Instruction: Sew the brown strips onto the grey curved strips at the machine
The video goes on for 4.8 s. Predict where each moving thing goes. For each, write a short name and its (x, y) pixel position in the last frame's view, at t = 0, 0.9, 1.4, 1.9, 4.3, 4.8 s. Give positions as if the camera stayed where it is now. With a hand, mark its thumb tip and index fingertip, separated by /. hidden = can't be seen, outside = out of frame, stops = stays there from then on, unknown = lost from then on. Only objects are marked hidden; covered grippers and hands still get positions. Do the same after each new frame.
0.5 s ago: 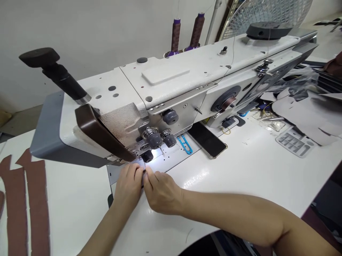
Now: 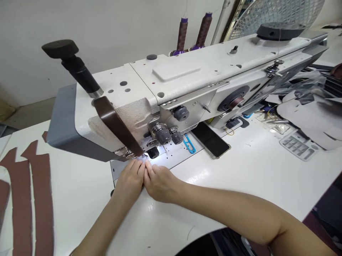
brown and grey sewn panel: (145, 161) (61, 130) (99, 135) (98, 135) hidden hidden
left hand: (141, 168)/(146, 168) (138, 162)/(141, 159) (140, 164)/(143, 165) (139, 160)/(139, 159) outside outside
right hand: (149, 179)/(143, 168) (150, 177)/(145, 169) (158, 175)/(146, 169) (153, 172)/(148, 170) unknown

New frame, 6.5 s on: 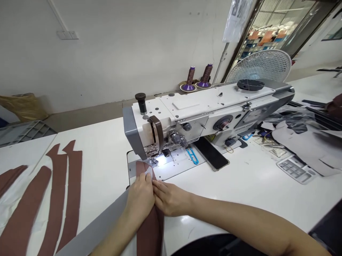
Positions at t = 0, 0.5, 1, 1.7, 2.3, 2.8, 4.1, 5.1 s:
brown and grey sewn panel: (150, 231) (154, 218) (154, 220) (157, 222) (151, 221) (151, 222) (155, 216) (163, 212)
grey curved fabric piece: (104, 224) (112, 208) (110, 209) (116, 209) (129, 198) (139, 178) (144, 170) (146, 167)
left hand: (145, 185)/(148, 175) (149, 177)/(154, 168) (150, 176)/(155, 168) (151, 180)/(154, 170) (152, 177)/(154, 170) (152, 179)/(156, 170) (153, 179)/(157, 171) (151, 179)/(156, 168)
right hand: (155, 199)/(152, 195) (159, 188)/(157, 186) (160, 186)/(157, 184) (160, 188)/(158, 184) (159, 187)/(158, 185) (160, 187)/(156, 183) (159, 189)/(156, 186) (159, 184)/(159, 185)

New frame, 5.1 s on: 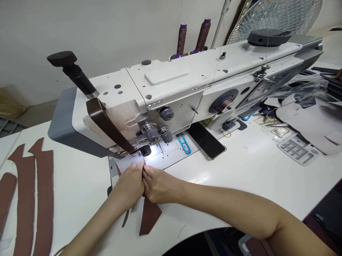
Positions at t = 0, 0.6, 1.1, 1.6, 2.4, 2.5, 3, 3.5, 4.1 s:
brown and grey sewn panel: (149, 213) (141, 202) (141, 193) (138, 182) (140, 163) (140, 162) (137, 160) (43, 127) (26, 146)
grey curved fabric piece: (128, 164) (132, 159) (137, 158) (139, 160) (141, 159) (141, 158) (138, 158) (79, 129) (76, 140)
left hand: (135, 177)/(143, 162) (136, 173)/(143, 167) (137, 172)/(143, 164) (134, 172)/(142, 163) (134, 163)/(139, 160) (133, 163)/(138, 160) (130, 158)/(135, 158) unknown
right hand: (144, 182)/(145, 183) (144, 182)/(141, 178) (144, 181)/(141, 176) (144, 181)/(142, 179) (143, 181)/(136, 173) stops

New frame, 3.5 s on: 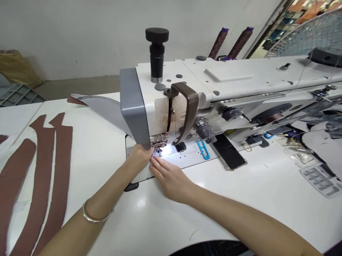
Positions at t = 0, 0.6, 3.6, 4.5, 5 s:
brown and grey sewn panel: (77, 101) (59, 116) hidden hidden hidden
grey curved fabric piece: (107, 110) (102, 121) hidden hidden hidden
narrow brown notched strip: (60, 178) (60, 178) (60, 178) (127, 181) (133, 175)
curved brown piece with grey back: (13, 181) (13, 181) (13, 181) (13, 181) (22, 217)
right hand: (159, 177)/(150, 167) (159, 177)/(150, 166) (167, 187)/(157, 184) (121, 195)/(104, 194) (135, 197)/(119, 195)

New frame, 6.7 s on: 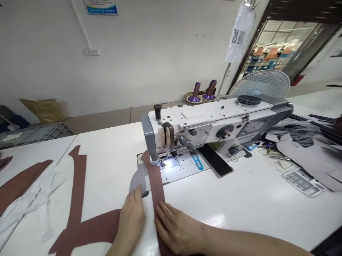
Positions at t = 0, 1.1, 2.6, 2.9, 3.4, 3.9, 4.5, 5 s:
narrow brown notched strip: (158, 199) (167, 208) (173, 202) (173, 205) (174, 204) (173, 205) (172, 202) (170, 200)
curved brown piece with grey back: (110, 224) (125, 209) (141, 195) (153, 201) (158, 193) (161, 180) (161, 167) (159, 166)
left hand: (132, 202)/(138, 187) (156, 188)/(157, 172) (161, 180)/(161, 168) (161, 190)/(164, 179) (161, 183)/(164, 174) (161, 182)/(163, 176) (161, 177)/(162, 172) (161, 173)/(161, 177)
right hand: (163, 234)/(155, 219) (163, 204)/(160, 196) (169, 195)/(165, 191) (169, 199)/(166, 192) (168, 194)/(165, 188) (169, 196)/(165, 189) (167, 191)/(165, 188) (166, 189)/(163, 184)

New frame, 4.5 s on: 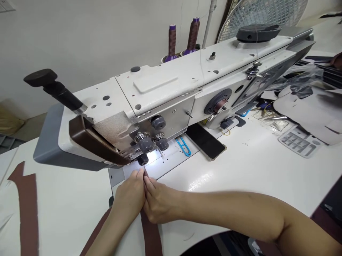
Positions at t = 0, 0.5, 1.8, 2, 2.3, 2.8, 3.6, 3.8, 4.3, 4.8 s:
narrow brown notched strip: (150, 224) (146, 221) (141, 218) (138, 220) (137, 217) (143, 174) hidden hidden hidden hidden
curved brown piece with grey back: (131, 174) (128, 174) (117, 185) (114, 187) (108, 196) (116, 180) hidden hidden hidden hidden
left hand: (139, 180)/(141, 170) (139, 175)/(141, 177) (135, 177)/(139, 179) (135, 176)/(138, 179) (136, 176)/(139, 178) (139, 174)/(139, 180) (141, 175)/(142, 170) (138, 176)/(140, 174) (135, 176)/(139, 175) (133, 176)/(135, 177)
right hand: (146, 200)/(144, 195) (145, 197)/(142, 189) (142, 198)/(140, 189) (136, 205)/(140, 191) (127, 219)/(139, 195) (135, 203)/(136, 192) (138, 191)/(139, 186) (138, 194)/(139, 187) (140, 190)/(138, 183) (143, 179)/(140, 178)

